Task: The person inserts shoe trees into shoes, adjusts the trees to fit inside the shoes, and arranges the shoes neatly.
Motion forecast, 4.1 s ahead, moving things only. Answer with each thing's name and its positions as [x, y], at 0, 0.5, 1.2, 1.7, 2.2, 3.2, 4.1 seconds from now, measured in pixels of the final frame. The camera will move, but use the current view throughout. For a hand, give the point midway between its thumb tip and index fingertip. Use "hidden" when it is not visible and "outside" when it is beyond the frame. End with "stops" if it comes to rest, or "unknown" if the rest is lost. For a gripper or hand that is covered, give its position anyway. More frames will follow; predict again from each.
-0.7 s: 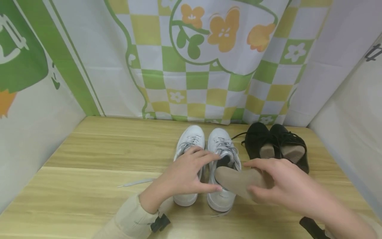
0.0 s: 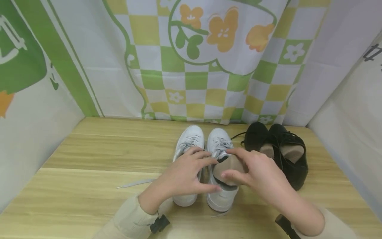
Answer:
beige shoe tree: [230, 170] [228, 176] [224, 170] [225, 165] stops
left hand: [213, 174] [212, 172] [212, 170] [213, 171] [213, 157] stops
right hand: [217, 162] [219, 167] [217, 161] [221, 155] [225, 161] [224, 162] [223, 158]

